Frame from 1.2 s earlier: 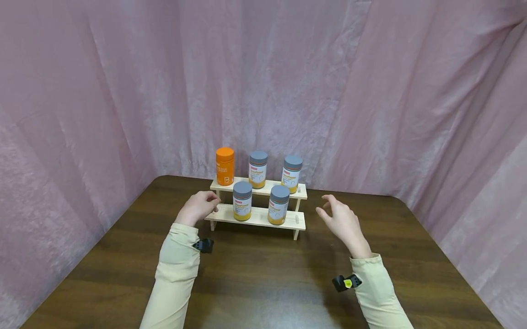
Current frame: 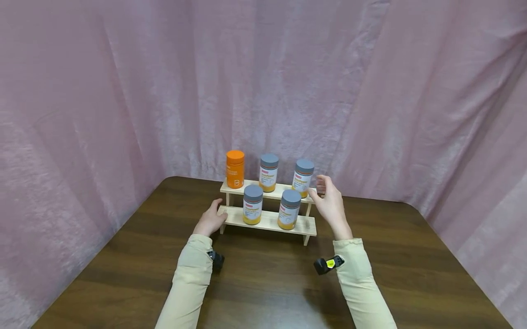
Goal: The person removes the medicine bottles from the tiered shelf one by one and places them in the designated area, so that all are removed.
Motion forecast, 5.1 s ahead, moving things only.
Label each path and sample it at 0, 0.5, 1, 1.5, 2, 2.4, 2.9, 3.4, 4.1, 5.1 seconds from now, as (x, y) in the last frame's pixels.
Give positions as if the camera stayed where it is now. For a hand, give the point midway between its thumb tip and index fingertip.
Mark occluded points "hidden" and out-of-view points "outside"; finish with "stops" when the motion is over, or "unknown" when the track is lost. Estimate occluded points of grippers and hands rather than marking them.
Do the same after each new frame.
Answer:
gray-capped white and yellow medicine bottle: (302, 178) (303, 178) (303, 178) (304, 179) (315, 185) (324, 187) (337, 189) (347, 190) (346, 198) (339, 213)
right hand: (309, 182) (305, 175) (301, 172) (302, 174) (314, 180) (321, 182) (334, 184) (343, 186) (342, 194) (336, 208)

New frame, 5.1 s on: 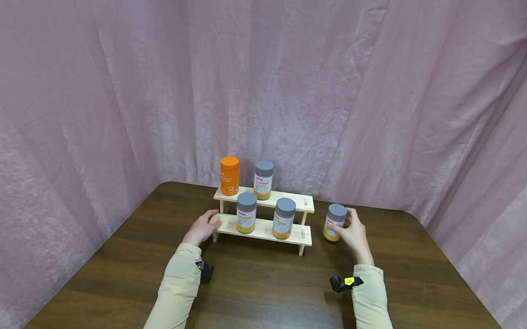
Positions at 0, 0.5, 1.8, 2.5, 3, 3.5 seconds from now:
right hand: (332, 216) (333, 219) (343, 203) (331, 198) (310, 187) (292, 177)

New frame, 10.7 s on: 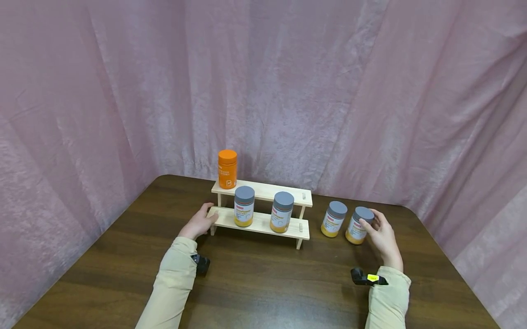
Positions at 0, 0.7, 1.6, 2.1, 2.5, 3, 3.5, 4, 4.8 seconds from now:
right hand: (361, 213) (362, 212) (373, 204) (368, 196) (362, 193) (354, 190) (336, 184) (310, 174) (280, 170)

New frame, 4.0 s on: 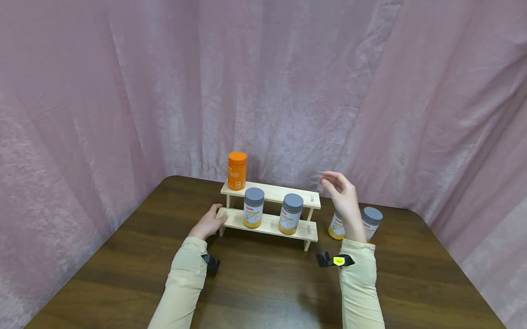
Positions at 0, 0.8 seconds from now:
right hand: (320, 176) (290, 172)

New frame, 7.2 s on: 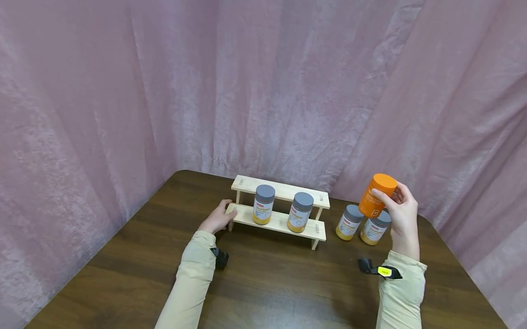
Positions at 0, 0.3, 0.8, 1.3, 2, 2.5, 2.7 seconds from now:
orange medicine bottle: (377, 196) (385, 201) (395, 207) (413, 217) (413, 232) (404, 238) (403, 239)
right hand: (376, 184) (383, 190) (393, 196) (410, 203) (412, 220) (407, 227) (406, 228)

